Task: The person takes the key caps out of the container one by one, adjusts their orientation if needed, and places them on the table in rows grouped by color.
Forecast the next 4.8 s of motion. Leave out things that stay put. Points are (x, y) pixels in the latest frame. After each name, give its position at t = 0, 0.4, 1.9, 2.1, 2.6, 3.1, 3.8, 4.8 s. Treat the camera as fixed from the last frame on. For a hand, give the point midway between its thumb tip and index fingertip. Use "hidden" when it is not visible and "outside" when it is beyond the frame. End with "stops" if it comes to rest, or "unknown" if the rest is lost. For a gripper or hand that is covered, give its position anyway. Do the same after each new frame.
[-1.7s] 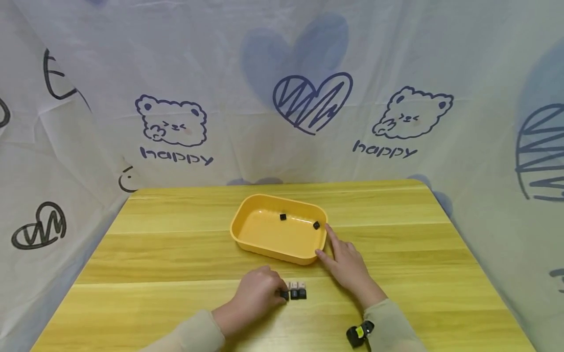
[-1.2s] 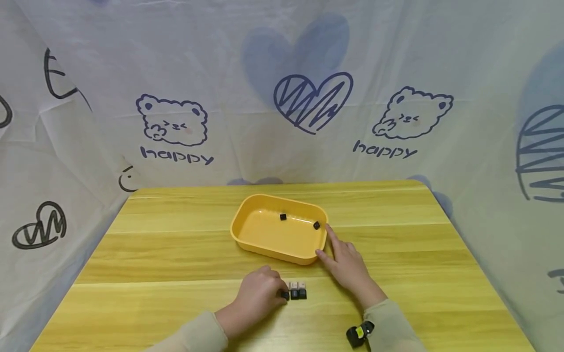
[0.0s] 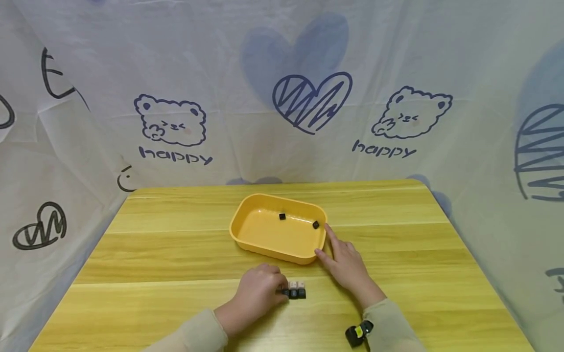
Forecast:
black key cap: (282, 216) (282, 216) (282, 216) (282, 219) (279, 225) (281, 237) (279, 240) (270, 273)
left hand: (286, 286) (289, 266) (283, 221) (283, 223) (277, 228) (282, 236) (282, 239) (272, 270)

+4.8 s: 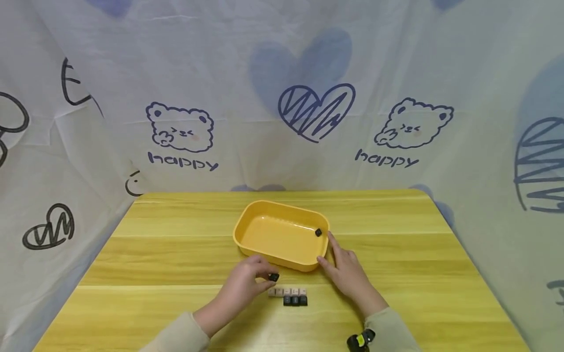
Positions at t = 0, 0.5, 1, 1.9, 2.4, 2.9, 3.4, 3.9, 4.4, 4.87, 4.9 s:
black key cap: (273, 277) (276, 292) (280, 301) stops
left hand: (275, 274) (275, 287) (278, 296) (277, 296) (277, 295) (281, 290) (291, 266) (302, 243) (310, 230) (314, 229) (314, 229)

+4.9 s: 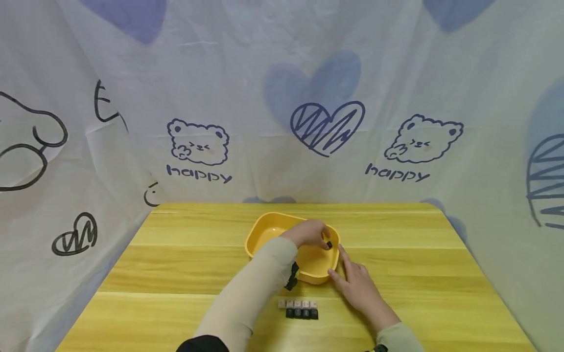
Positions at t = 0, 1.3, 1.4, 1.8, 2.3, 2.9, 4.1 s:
black key cap: (329, 244) (326, 258) (325, 260) (315, 257) (311, 253) (299, 265) (280, 307)
left hand: (325, 240) (322, 257) (321, 258) (313, 258) (310, 252) (297, 261) (280, 301)

